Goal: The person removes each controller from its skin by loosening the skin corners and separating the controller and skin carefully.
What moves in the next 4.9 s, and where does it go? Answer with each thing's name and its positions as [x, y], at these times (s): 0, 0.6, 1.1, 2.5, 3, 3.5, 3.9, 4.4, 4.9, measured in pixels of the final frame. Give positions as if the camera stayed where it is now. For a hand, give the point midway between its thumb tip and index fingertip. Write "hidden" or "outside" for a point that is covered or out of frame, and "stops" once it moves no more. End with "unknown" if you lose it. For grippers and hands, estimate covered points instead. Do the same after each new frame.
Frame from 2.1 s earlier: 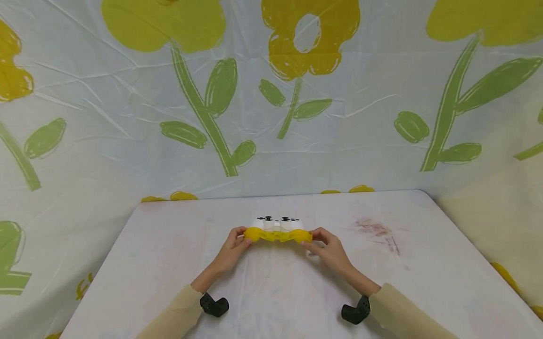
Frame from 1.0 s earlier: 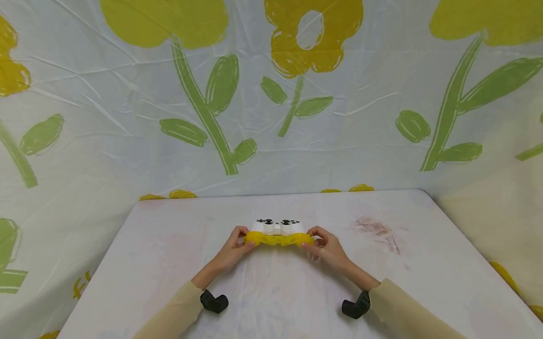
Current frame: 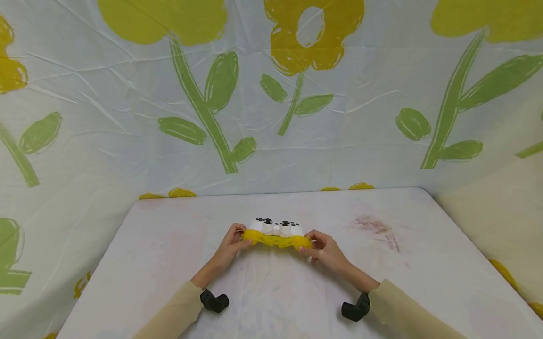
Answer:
yellow silicone controller skin: [277, 241] [277, 243] [276, 243] [272, 245] [272, 247] [273, 249] [272, 251] [274, 255] [268, 253]
left hand: [259, 236] [260, 241] [258, 244] [254, 244] [254, 248] [254, 250] [254, 252] [258, 254] [255, 249]
right hand: [310, 246] [310, 248] [310, 247] [306, 249] [307, 250] [307, 252] [308, 254] [306, 256] [297, 258]

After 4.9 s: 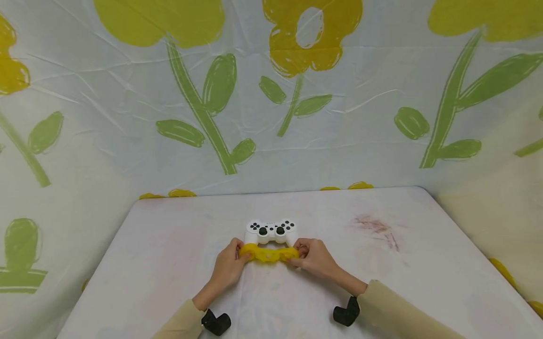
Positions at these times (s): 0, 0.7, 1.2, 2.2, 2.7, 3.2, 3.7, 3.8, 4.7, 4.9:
yellow silicone controller skin: [269, 254] [266, 255] [271, 255] [276, 257] [276, 256] [281, 255] [282, 256] [282, 255] stops
left hand: [256, 251] [252, 249] [259, 247] [264, 257] [262, 255] [264, 254] [269, 250] [269, 250] [275, 254] [278, 254]
right hand: [298, 259] [296, 258] [301, 255] [307, 252] [307, 250] stops

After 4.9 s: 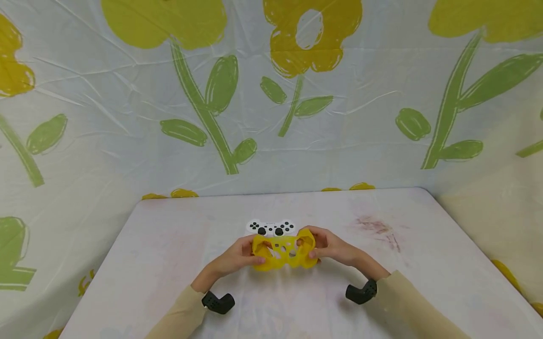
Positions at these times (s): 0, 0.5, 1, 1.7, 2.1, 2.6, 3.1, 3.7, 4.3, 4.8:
yellow silicone controller skin: [284, 251] [285, 251] [285, 247] [285, 242] [286, 239] [286, 237] [286, 237] [286, 237] [283, 236] [282, 232]
left hand: [278, 254] [273, 245] [270, 241] [269, 237] [273, 241] [272, 237] [273, 234] [270, 234] [267, 229] [265, 225]
right hand: [310, 246] [311, 246] [313, 242] [317, 237] [318, 235] [319, 239] [320, 238] [320, 234] [318, 242] [316, 237]

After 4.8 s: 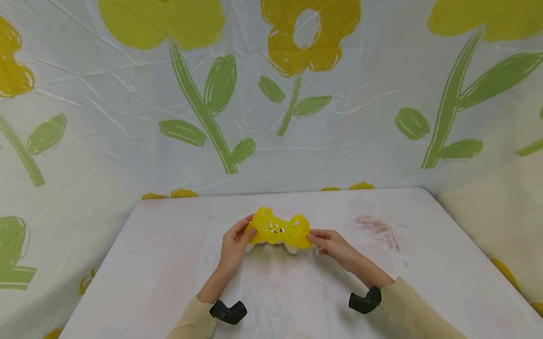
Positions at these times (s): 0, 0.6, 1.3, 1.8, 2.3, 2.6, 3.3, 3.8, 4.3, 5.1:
yellow silicone controller skin: [280, 230] [282, 234] [286, 231] [288, 231] [288, 232] [288, 231] [294, 234] [303, 237] [316, 236] [334, 231]
left hand: [264, 223] [270, 228] [270, 224] [275, 232] [274, 230] [272, 229] [279, 232] [288, 236] [300, 238] [318, 232]
right hand: [315, 235] [315, 235] [314, 226] [317, 223] [318, 225] [320, 227] [327, 230] [335, 233] [348, 230] [367, 226]

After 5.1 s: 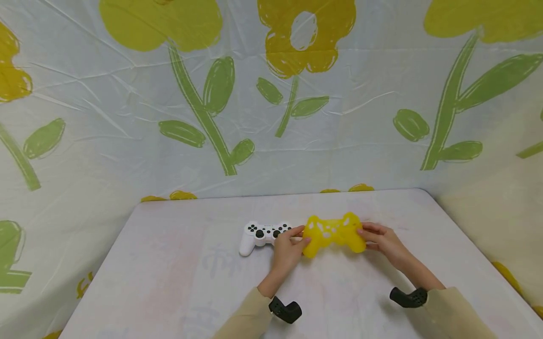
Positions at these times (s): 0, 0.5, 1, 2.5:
left hand: [316, 232] [322, 231] [326, 233] [325, 239]

